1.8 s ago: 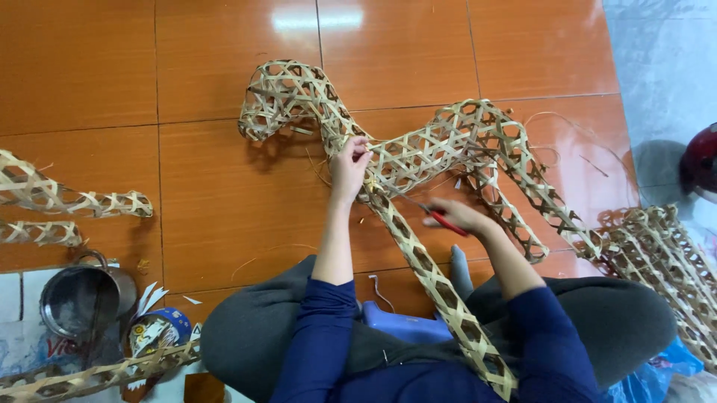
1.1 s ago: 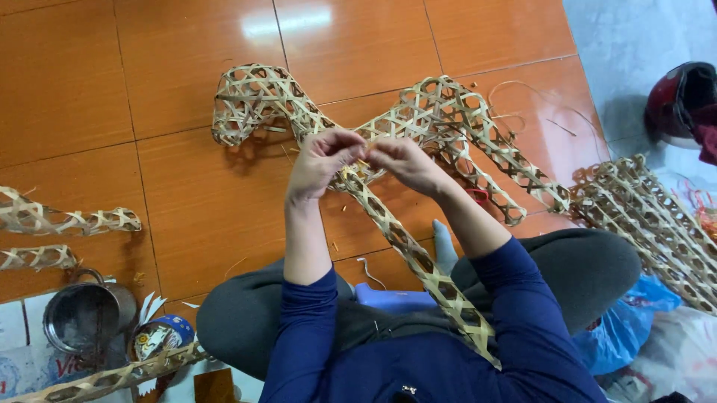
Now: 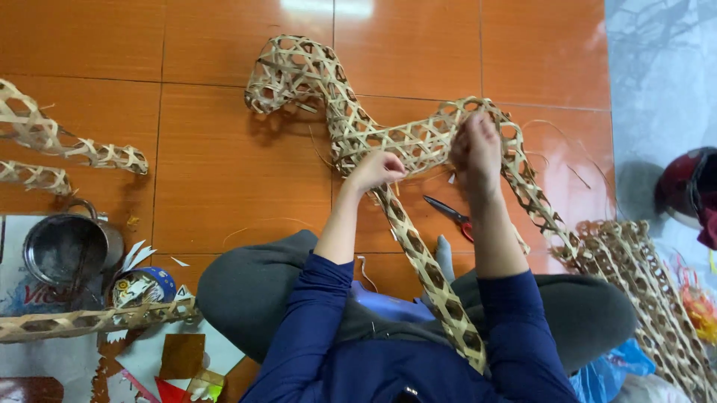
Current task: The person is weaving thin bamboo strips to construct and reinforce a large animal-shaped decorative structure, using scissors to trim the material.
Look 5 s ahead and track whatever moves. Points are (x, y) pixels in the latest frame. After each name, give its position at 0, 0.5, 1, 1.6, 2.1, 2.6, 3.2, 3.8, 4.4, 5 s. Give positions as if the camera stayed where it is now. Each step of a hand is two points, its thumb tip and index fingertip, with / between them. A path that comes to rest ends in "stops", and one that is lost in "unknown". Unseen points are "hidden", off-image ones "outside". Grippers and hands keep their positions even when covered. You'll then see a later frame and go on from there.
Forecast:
woven bamboo animal frame: (409, 146) (398, 144) (412, 32) (516, 90) (521, 103) (520, 97) (499, 102) (514, 105) (524, 113) (563, 122)
short thin bamboo tie strip: (476, 115) hidden hidden hidden hidden hidden hidden outside (547, 161) (542, 82)
left hand: (398, 174)/(401, 168) (357, 129)/(343, 125) (334, 1)/outside (433, 64)/(443, 44) (550, 53)/outside (509, 27)/(497, 19) (516, 39)/(508, 29) (518, 38)/(498, 33) (516, 65)/(508, 60) (537, 81)/(542, 66)
right hand: (472, 118)/(463, 133) (380, 203)/(382, 210) (384, 152)/(382, 143) (386, 172)/(393, 149) (379, 175)/(390, 154) (431, 158)/(416, 149) (551, 130)/(549, 145) outside (537, 176)/(548, 195) (535, 89)/(527, 92)

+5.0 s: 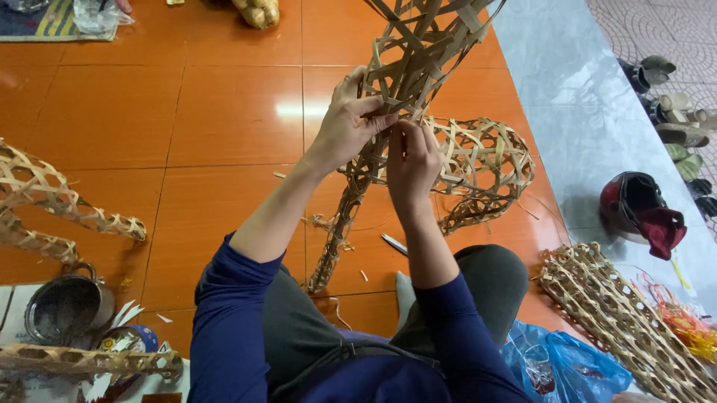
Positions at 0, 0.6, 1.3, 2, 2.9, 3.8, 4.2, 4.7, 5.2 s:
woven bamboo animal frame: (439, 148) (430, 155) (420, 154) (407, 120) (424, 120) (421, 130) (381, 148) (393, 144) (377, 149)
short thin bamboo tie strip: (401, 119) (386, 121) (361, 124) (344, 108) (330, 119) (348, 102) (339, 127) (338, 94) (343, 108)
left hand: (395, 117)/(400, 110) (376, 104)/(381, 108) (358, 135)/(354, 149) (341, 107)/(341, 110) (344, 118)/(339, 121) (333, 115)/(334, 119) (341, 127)/(343, 141) (339, 112)/(336, 113) (342, 108)/(341, 111)
right hand: (398, 123)/(396, 127) (383, 140)/(385, 110) (375, 139)/(371, 119) (346, 127)/(349, 123) (350, 117)/(349, 121) (360, 117)/(359, 121) (379, 111)/(382, 116) (347, 117)/(343, 117) (340, 121)/(348, 128)

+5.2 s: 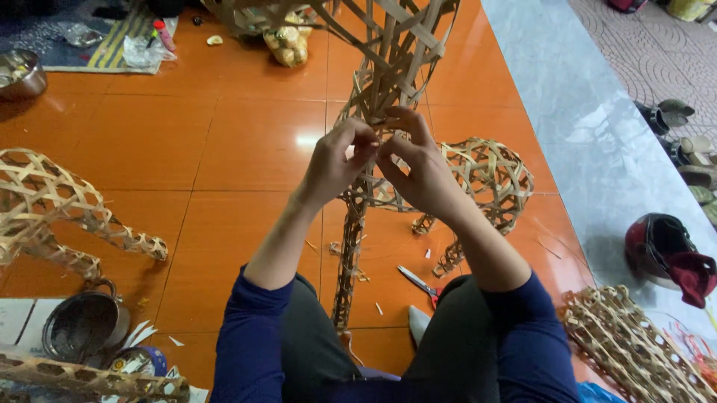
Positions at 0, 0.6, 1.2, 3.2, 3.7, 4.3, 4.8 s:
woven bamboo animal frame: (409, 179) (399, 170) (396, 178) hidden hidden (349, 176) (364, 178)
tapered woven bamboo tube: hidden hidden hidden outside (636, 398) (698, 385) outside
short thin bamboo tie strip: (379, 140) (377, 132) (369, 125) hidden hidden hidden hidden
right hand: (375, 153)/(383, 159) (394, 130)/(386, 131) (383, 131)/(368, 125) (543, 322)/(566, 333) (536, 320)/(534, 331) (605, 328)/(607, 318) (667, 302)/(663, 285)

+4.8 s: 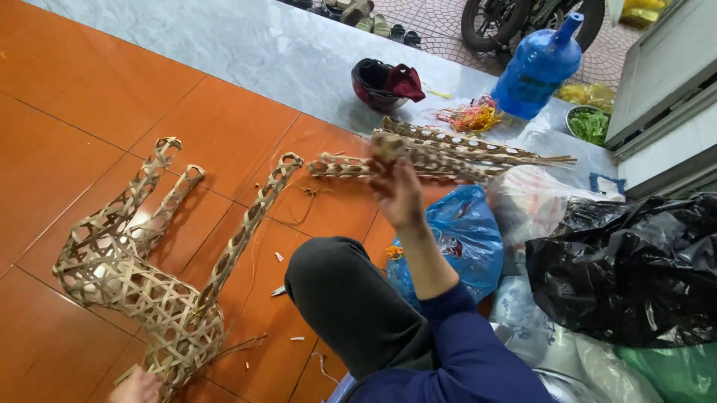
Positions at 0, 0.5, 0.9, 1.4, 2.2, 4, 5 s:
tapered woven bamboo tube: (443, 160) (359, 156) (294, 160) (290, 171) (239, 234) hidden (92, 319)
tapered woven bamboo tube: (358, 171) (367, 189) (335, 200) (344, 178) (344, 178) (425, 161) hidden
tapered woven bamboo tube: (364, 161) (325, 174) (224, 199) (255, 186) (255, 186) (431, 151) hidden
left hand: (140, 365)/(147, 377) (70, 365)/(73, 355) (80, 370)/(82, 355) (97, 357)/(108, 341) (191, 366)/(180, 324) unknown
right hand: (391, 159)/(380, 149) (242, 203)/(236, 183) (243, 199)/(230, 193) (231, 252)/(227, 225) (285, 286)/(275, 294) (447, 153)/(437, 131) (220, 346)/(186, 332)

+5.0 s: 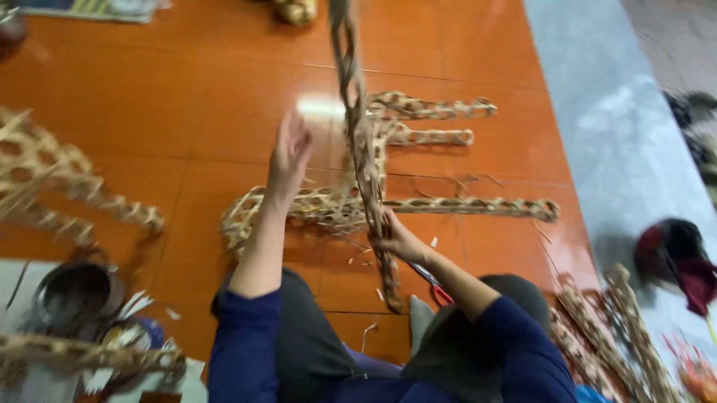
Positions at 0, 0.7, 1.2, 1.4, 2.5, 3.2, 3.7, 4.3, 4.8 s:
woven bamboo animal frame: (367, 162) (367, 162) (367, 162) (367, 162) (373, 165) (487, 54) (514, 100) (486, 105) (462, 114)
tapered woven bamboo tube: (361, 146) (367, 157) (344, 154) (307, 190) (285, 212) (236, 170) (290, 190) (275, 187) (304, 201)
long curled bamboo strip: hidden (204, 187) (383, 309) stops
left hand: (314, 139)/(291, 114) (196, 128)/(221, 135) (285, 141)/(290, 130) (183, 131)/(193, 120) (176, 135)/(177, 124) (123, 188)/(130, 109) (416, 147)/(418, 142) (420, 149)/(421, 149) (405, 142)/(404, 139)
right hand: (372, 242)/(372, 211) (419, 238)/(424, 213) (415, 238)/(421, 215) (402, 265)/(399, 238) (370, 216)/(360, 188) (499, 84)/(531, 45) (520, 159)/(552, 128) (489, 170)/(521, 135) (474, 170)/(495, 138)

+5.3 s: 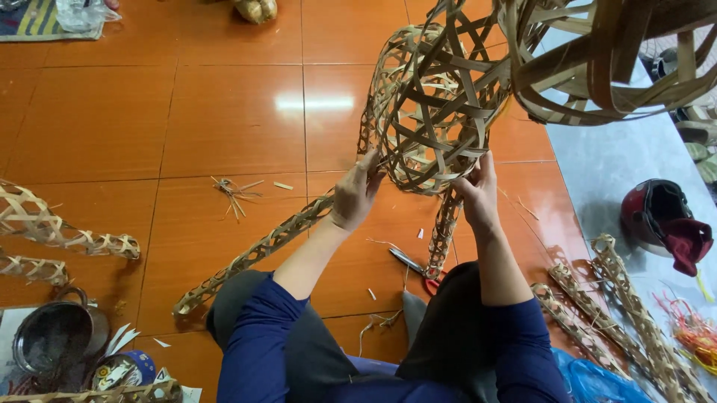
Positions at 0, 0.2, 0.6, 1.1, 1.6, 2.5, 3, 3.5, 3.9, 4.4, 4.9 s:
woven bamboo animal frame: (435, 118) (435, 116) (436, 113) (422, 115) (421, 114) (420, 113) (407, 131) (418, 120) (417, 120) (422, 111) (407, 121)
tapered woven bamboo tube: (274, 238) (275, 237) (278, 233) (270, 228) (267, 249) (276, 203) (276, 204) (273, 238) (264, 225) (276, 230) (278, 238)
left hand: (384, 170)/(379, 150) (387, 172)/(383, 148) (386, 168)/(391, 151) (373, 160)/(357, 165) (376, 165)/(363, 166) (396, 162)/(377, 145) (410, 165)/(388, 149) (378, 177)/(374, 156) (376, 164)/(361, 169) (384, 167)/(362, 164) (380, 161)/(365, 187)
right hand: (455, 180)/(471, 143) (456, 181)/(469, 146) (460, 182)/(472, 147) (454, 178)/(464, 142) (448, 176)/(457, 141) (449, 172)/(457, 137) (438, 180)/(435, 158) (456, 171)/(465, 141) (438, 181)/(438, 147) (430, 170)/(436, 151) (420, 175)/(424, 156)

